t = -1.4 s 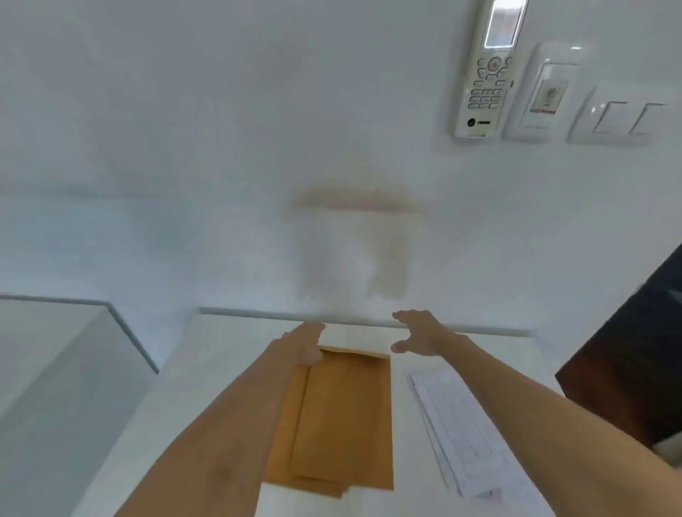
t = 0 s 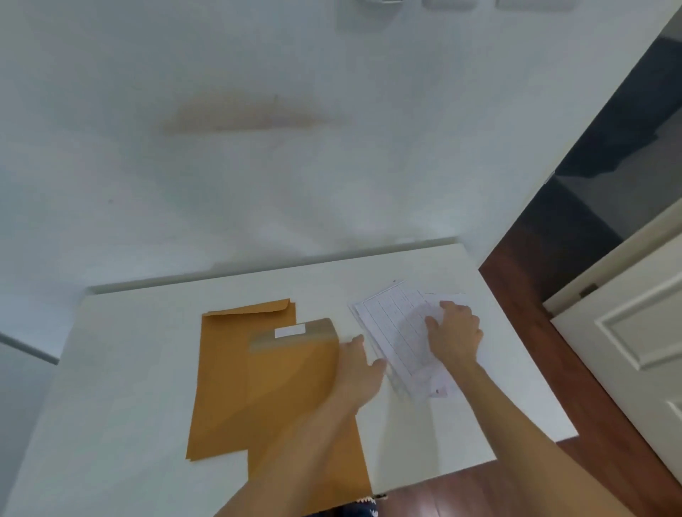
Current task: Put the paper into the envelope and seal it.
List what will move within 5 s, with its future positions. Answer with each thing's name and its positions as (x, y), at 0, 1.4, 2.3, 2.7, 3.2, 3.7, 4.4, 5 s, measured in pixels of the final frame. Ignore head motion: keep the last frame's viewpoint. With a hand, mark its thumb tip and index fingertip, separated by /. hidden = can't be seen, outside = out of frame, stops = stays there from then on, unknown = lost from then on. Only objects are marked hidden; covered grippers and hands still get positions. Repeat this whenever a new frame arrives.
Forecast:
brown envelope: (304, 418) (301, 408) (304, 425) (317, 428) (314, 405) (309, 400) (315, 405) (298, 416)
printed paper form: (405, 336) (415, 332) (367, 301) (333, 280) (320, 299) hidden hidden hidden
left hand: (378, 355)/(364, 334) (403, 338)/(386, 327) (306, 383)/(294, 331) (297, 373)/(289, 368) (307, 316)/(309, 316) (309, 317)/(291, 288) (306, 336)/(307, 316) (285, 346)/(278, 326)
right hand: (432, 315)/(443, 306) (443, 316)/(442, 318) (419, 278)/(415, 283) (383, 258)/(378, 263) (328, 277)/(334, 282) (335, 318)/(323, 325) (295, 307)/(297, 302) (357, 282)/(349, 297)

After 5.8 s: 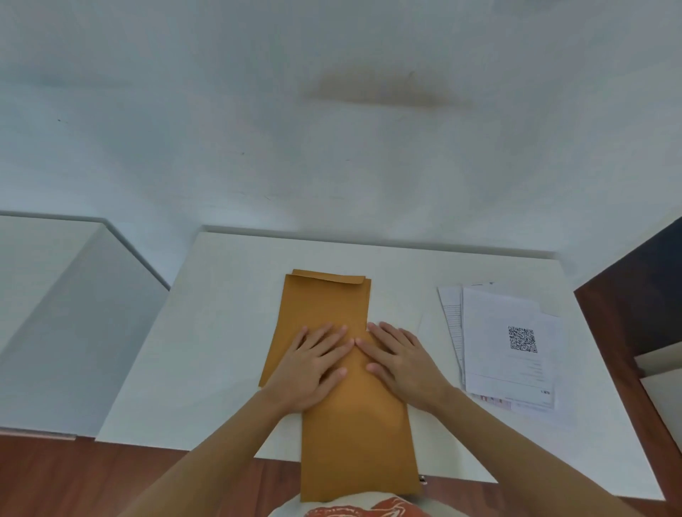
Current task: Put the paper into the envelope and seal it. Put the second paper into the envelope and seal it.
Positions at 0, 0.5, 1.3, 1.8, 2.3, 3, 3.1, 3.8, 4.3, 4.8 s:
brown envelope: (357, 416) (358, 410) (216, 331) (210, 326) stops
brown envelope: (320, 314) (320, 314) (320, 314) (313, 335) (361, 359) (369, 360) (368, 360) (376, 349) stops
paper with QR code: (507, 346) (507, 346) (507, 346) (507, 346) (507, 346) (507, 346) (507, 346) (519, 349) (553, 324) (522, 318)
left hand: (345, 367)/(353, 339) (326, 358)/(332, 335) (192, 321)/(184, 296) (224, 312)/(220, 290) (337, 355)/(338, 334) (348, 314)/(344, 284) (361, 309)/(358, 276) (488, 347)/(493, 343) (502, 327)/(520, 308) (479, 319)/(485, 305)
right hand: (368, 363)/(358, 339) (376, 350)/(376, 332) (246, 335)/(240, 303) (275, 329)/(281, 298) (356, 355)/(351, 327) (360, 339)/(380, 284) (375, 318)/(400, 279) (525, 360)/(550, 355) (562, 334)/(576, 323) (536, 331)/(536, 318)

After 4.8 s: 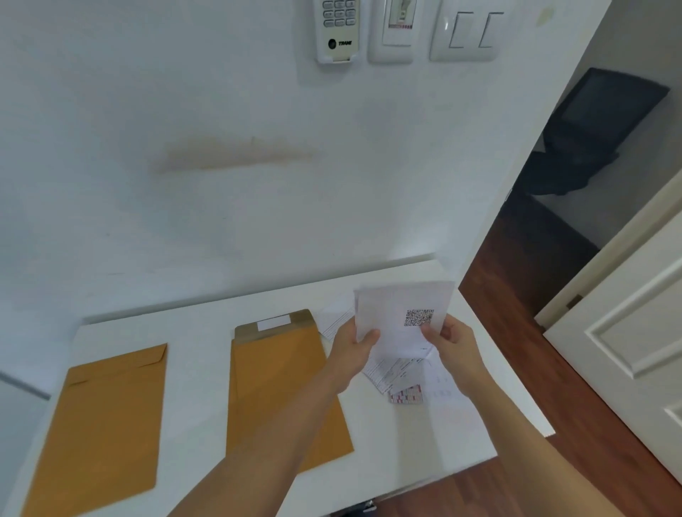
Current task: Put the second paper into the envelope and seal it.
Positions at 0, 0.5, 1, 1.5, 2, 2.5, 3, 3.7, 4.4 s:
brown envelope: (283, 390) (283, 390) (296, 413) (288, 399) (277, 377) (278, 370) (257, 377) (266, 381) (277, 418)
paper with QR code: (402, 320) (330, 318) (302, 266) (286, 279) (276, 278) (277, 286) hidden hidden hidden
left hand: (377, 331)/(379, 316) (281, 327)/(283, 331) (271, 359)/(264, 357) (263, 323)/(262, 327) (259, 306)/(258, 311) (261, 305)/(265, 306) (260, 306)/(258, 305) (260, 308)/(260, 291) (242, 358)/(239, 337)
right hand: (422, 326)/(419, 315) (371, 293)/(367, 290) (344, 269)/(341, 266) (327, 254)/(330, 259) (298, 246)/(297, 257) (295, 266)/(292, 273) (299, 306)/(291, 307) (248, 291)/(247, 288) (356, 345)/(362, 343)

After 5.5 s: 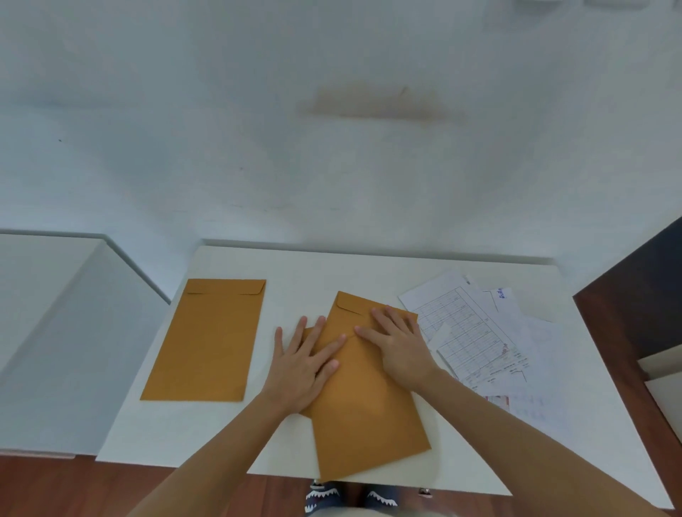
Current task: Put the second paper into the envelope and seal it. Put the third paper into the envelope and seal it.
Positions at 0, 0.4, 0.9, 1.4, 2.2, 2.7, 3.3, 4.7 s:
brown envelope: (370, 386) (355, 399) (243, 321) (211, 340) stops
brown envelope: (366, 441) (366, 441) (366, 441) (366, 441) (366, 374) (353, 367) stops
paper with printed grid: (467, 333) (467, 333) (467, 333) (467, 333) (467, 333) (467, 333) (476, 335) (496, 283)
left hand: (335, 360)/(342, 333) (336, 359)/(325, 321) (214, 336)/(201, 305) (228, 333)/(231, 304) (334, 373)/(334, 307) (370, 348)/(370, 289) (440, 373)/(438, 322) (469, 275)/(472, 256)
right hand: (375, 340)/(359, 323) (366, 337)/(374, 323) (270, 296)/(271, 259) (277, 331)/(278, 307) (344, 383)/(367, 304) (514, 327)/(546, 327) (484, 337)/(516, 342) (518, 289)/(518, 276)

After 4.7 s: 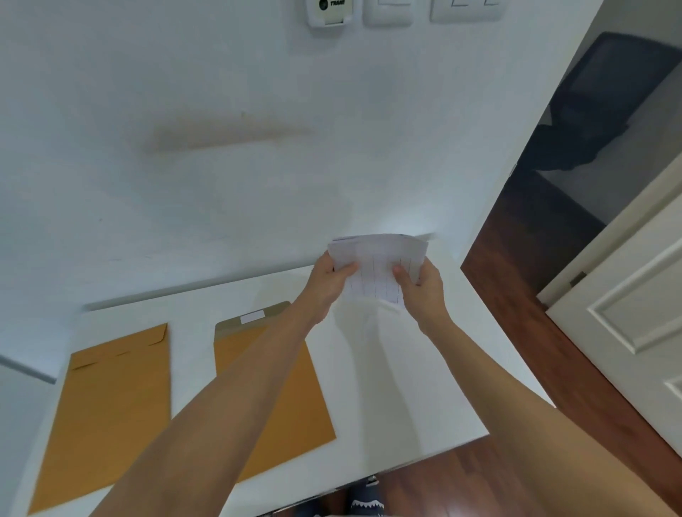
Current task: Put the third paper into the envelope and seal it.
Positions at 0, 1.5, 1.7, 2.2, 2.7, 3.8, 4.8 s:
brown envelope: (275, 392) (285, 425) (278, 430) (287, 397) (293, 403) (293, 383) (297, 394)
paper with printed grid: (377, 269) (287, 294) (299, 299) (285, 306) hidden hidden hidden
left hand: (356, 268)/(356, 250) (265, 355)/(257, 358) (268, 349)/(266, 350) (272, 323)/(276, 324) (286, 321)/(288, 329) (274, 316)/(275, 301) (263, 345)/(264, 328)
right hand: (398, 268)/(398, 257) (329, 275)/(328, 269) (328, 269)/(327, 262) (310, 299)/(329, 304) (315, 317)/(308, 333) (269, 286)/(272, 297) (300, 349)/(286, 307)

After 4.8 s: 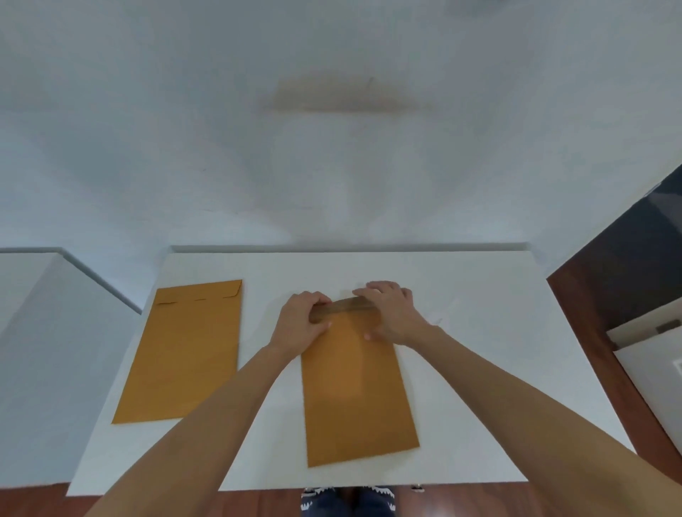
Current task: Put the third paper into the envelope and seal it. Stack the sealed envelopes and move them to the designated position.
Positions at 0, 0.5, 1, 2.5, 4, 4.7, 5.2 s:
brown envelope: (357, 382) (360, 390) (355, 391) (182, 333) (196, 270) outside outside
left hand: (329, 324)/(332, 307) (323, 356)/(321, 322) (328, 354)/(310, 323) (168, 304)/(170, 293) (155, 302)/(153, 291) outside outside
right hand: (364, 337)/(356, 291) (376, 339)/(359, 316) (367, 349)/(369, 306) (117, 396)/(196, 323) (238, 296)/(233, 287) outside outside

